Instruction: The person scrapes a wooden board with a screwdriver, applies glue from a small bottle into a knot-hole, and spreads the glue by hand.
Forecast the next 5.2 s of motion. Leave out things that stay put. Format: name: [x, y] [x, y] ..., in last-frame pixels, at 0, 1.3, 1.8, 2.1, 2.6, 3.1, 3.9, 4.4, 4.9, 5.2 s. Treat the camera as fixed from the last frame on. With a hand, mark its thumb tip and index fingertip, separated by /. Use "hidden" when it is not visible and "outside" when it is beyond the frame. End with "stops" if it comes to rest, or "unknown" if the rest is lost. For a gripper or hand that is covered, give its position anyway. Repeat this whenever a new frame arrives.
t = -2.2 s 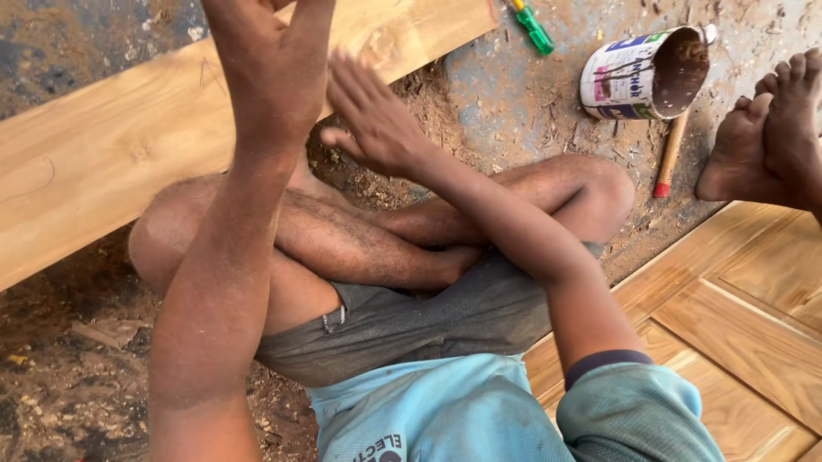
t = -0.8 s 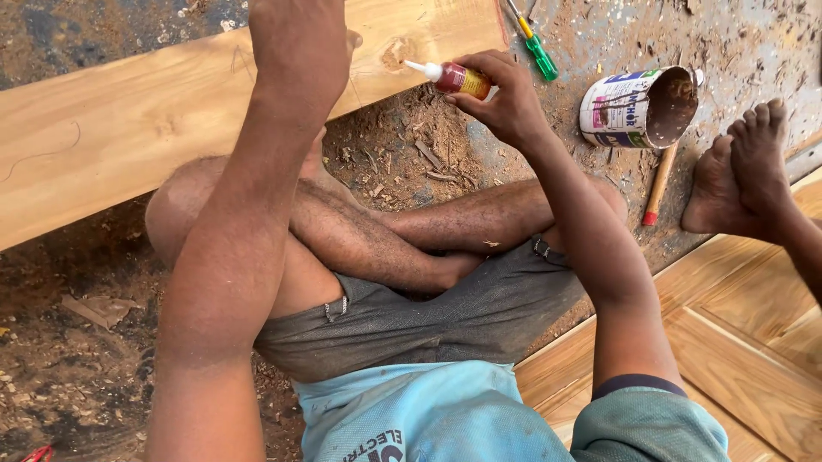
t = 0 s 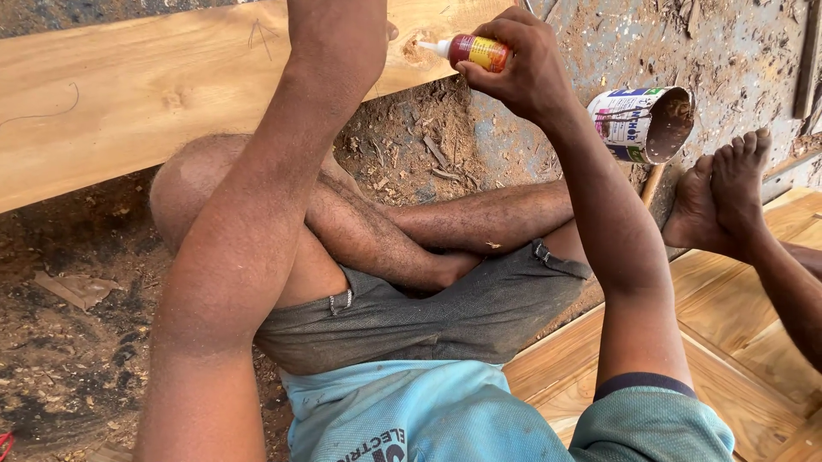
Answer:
small red and yellow glue bottle with white nozzle: [477, 53] [465, 59] [475, 66] [472, 70] [475, 68] [469, 70] [468, 61] [478, 69] [499, 38] [497, 45]
right hand: [463, 68]/[480, 43] [454, 75]/[470, 47] [465, 83]/[480, 55] [462, 86]/[477, 57] [465, 86]/[478, 57] [457, 87]/[471, 57] [457, 75]/[471, 50] [465, 83]/[480, 58] [496, 51]/[502, 21] [499, 78]/[509, 38]

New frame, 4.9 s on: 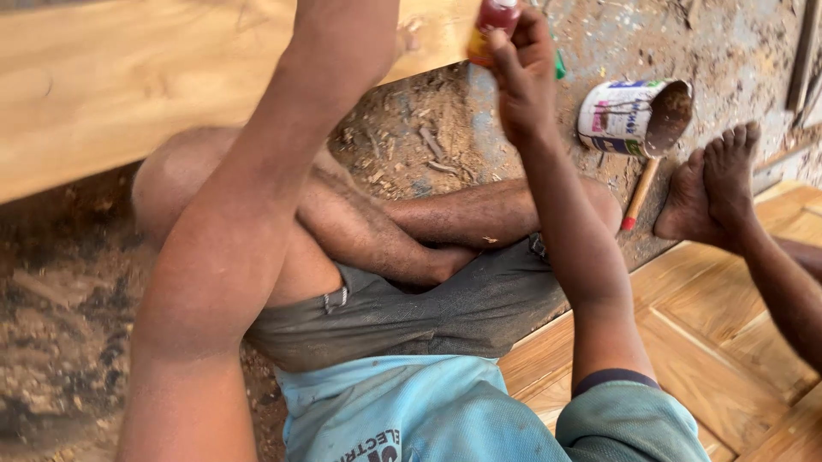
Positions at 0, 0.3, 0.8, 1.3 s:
small red and yellow glue bottle with white nozzle: [493, 26] [491, 32] outside outside
right hand: [490, 39]/[496, 8] [493, 67]/[503, 25] [668, 109]/[666, 104] [643, 95]/[626, 99]

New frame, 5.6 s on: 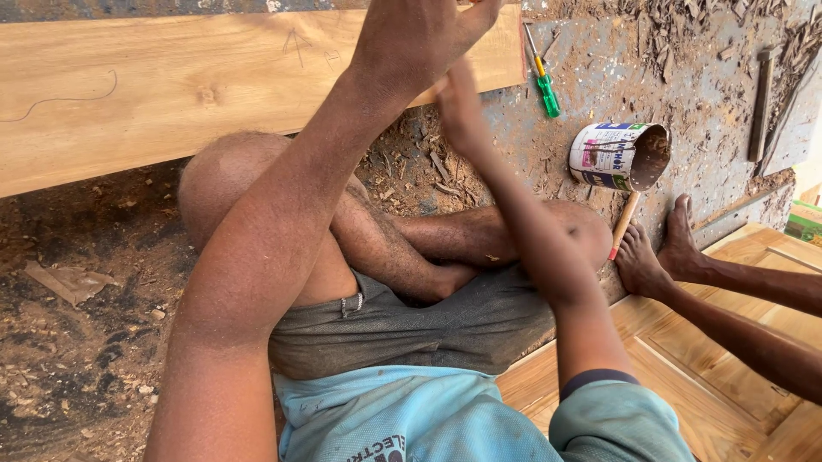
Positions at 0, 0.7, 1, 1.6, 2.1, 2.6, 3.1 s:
small red and yellow glue bottle with white nozzle: hidden hidden [483, 9] [515, 96] [489, 84] [487, 82] [487, 76]
right hand: [440, 74]/[437, 75] [386, 112]/[402, 67] [514, 74]/[536, 32] [513, 102]/[504, 93] [480, 91]/[490, 83] [475, 91]/[491, 80] [472, 83]/[491, 73]

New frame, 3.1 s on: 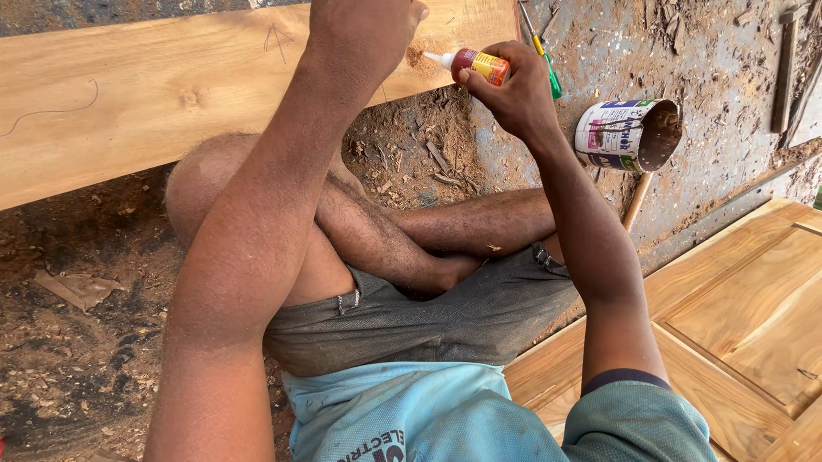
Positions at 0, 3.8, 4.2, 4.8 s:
small red and yellow glue bottle with white nozzle: [478, 67] [553, 79] [551, 97] [573, 97]
right hand: [462, 75]/[482, 63] [548, 89]/[566, 65] [531, 102]/[557, 82] [668, 132]/[670, 122]

